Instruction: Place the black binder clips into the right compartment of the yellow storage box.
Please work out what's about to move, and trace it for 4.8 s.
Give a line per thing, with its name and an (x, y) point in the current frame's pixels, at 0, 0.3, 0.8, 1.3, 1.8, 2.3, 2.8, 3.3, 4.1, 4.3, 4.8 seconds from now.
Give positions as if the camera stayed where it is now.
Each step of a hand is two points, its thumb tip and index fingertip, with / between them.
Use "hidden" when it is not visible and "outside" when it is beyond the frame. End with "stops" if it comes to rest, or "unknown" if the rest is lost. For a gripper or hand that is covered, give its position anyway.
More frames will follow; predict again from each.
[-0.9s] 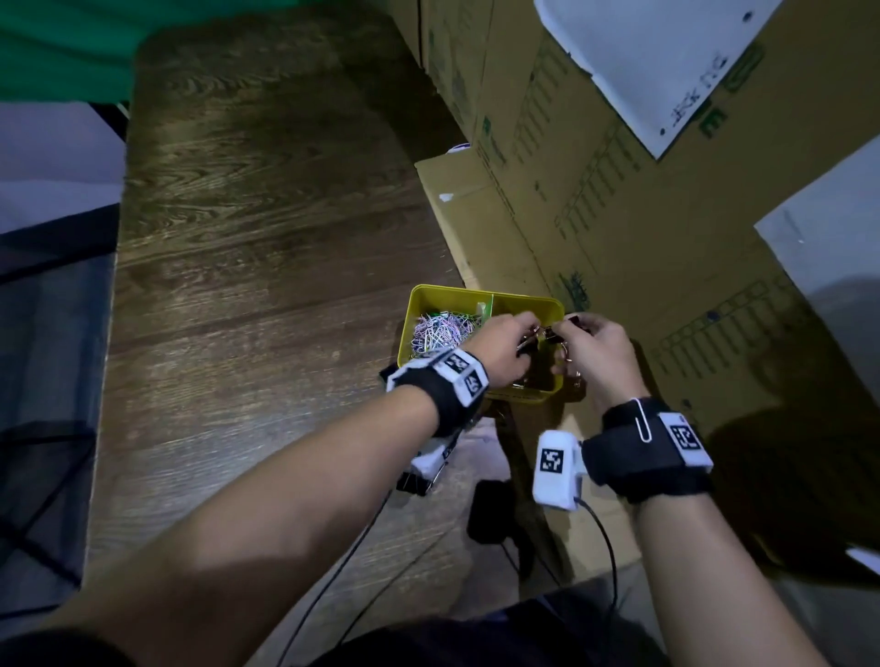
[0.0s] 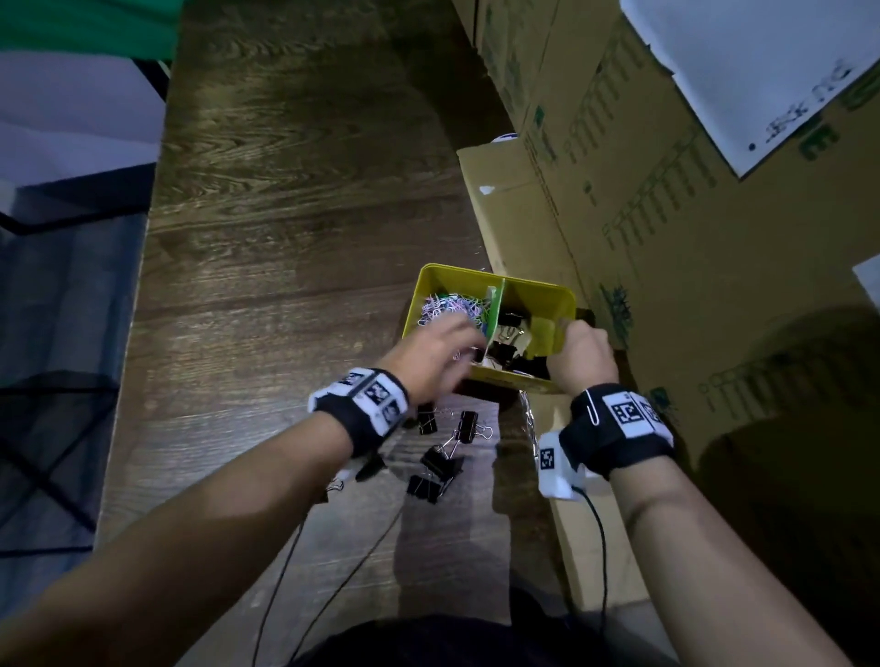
yellow storage box: (491, 327) (450, 311) (420, 303) stops
black binder clip: hidden (380, 365) (367, 371) (353, 370) hidden hidden hidden hidden hidden hidden hidden
black binder clip: (426, 419) (426, 419) (426, 419) (426, 419) (430, 420) (395, 369) hidden hidden hidden hidden hidden
black binder clip: (467, 426) (467, 426) (467, 426) (476, 427) (516, 382) (506, 349) (461, 297) hidden hidden hidden hidden
black binder clip: (424, 488) (424, 488) (424, 488) (424, 488) (424, 488) (424, 488) (424, 488) (424, 488) (424, 488) (424, 488) (401, 482)
black binder clip: (370, 468) (370, 468) (370, 468) (370, 468) (370, 468) (370, 468) (370, 468) (370, 468) (356, 438) hidden hidden
black binder clip: hidden hidden hidden hidden hidden hidden hidden (452, 470) (450, 437) (476, 432) (453, 424)
left hand: (468, 355)/(484, 347) (362, 366)/(362, 361) (377, 380)/(365, 367) (354, 379)/(362, 371) (435, 440)/(445, 400) (403, 347)/(421, 339) (461, 282)/(457, 272) (380, 377)/(381, 378) (370, 445)/(382, 439) (400, 446)/(394, 449) (400, 477)/(399, 455)
right hand: (566, 355)/(557, 337) (527, 335)/(517, 294) (483, 386)/(487, 364) (468, 435)/(471, 411) (527, 374)/(508, 375) (500, 328)/(496, 322) (449, 252)/(453, 269) (419, 415)/(415, 382) (441, 457)/(429, 422) (480, 415)/(455, 418) (435, 409)/(427, 436)

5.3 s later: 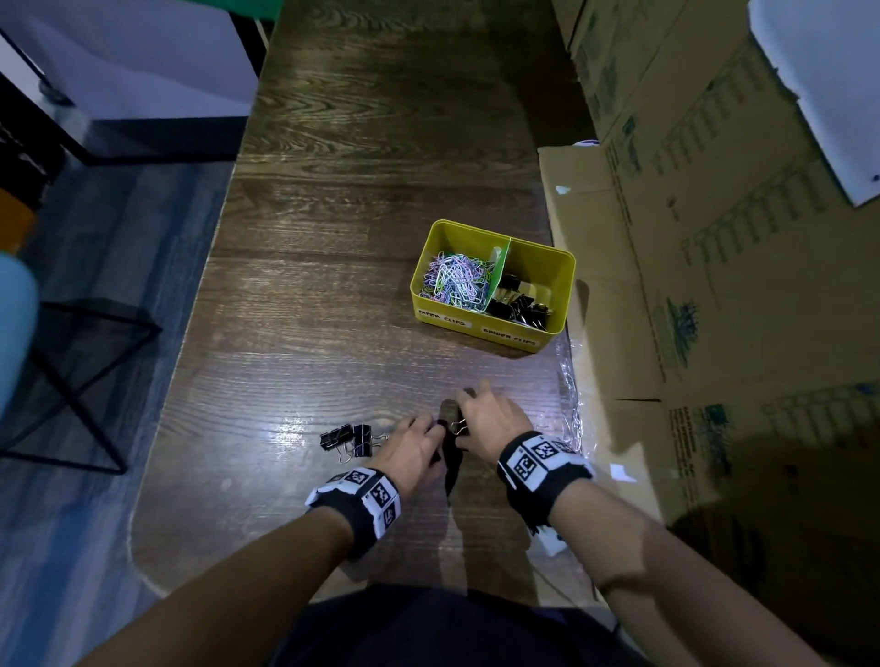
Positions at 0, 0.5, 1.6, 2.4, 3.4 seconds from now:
black binder clip: (455, 425) (490, 397) hidden hidden hidden
black binder clip: (423, 437) (402, 423) hidden hidden hidden
black binder clip: (494, 389) (474, 377) hidden hidden hidden
black binder clip: (362, 440) (362, 440) (362, 440) (356, 436) (557, 266)
black binder clip: (337, 437) (337, 437) (337, 437) (341, 431) (480, 273)
left hand: (442, 458)/(440, 434) (417, 405)/(429, 407) (557, 260)/(555, 247) (335, 462)/(352, 407) (498, 246)/(498, 260)
right hand: (462, 438)/(462, 396) (478, 368)/(458, 371) (561, 226)/(545, 242) (351, 471)/(355, 407) (555, 240)/(550, 239)

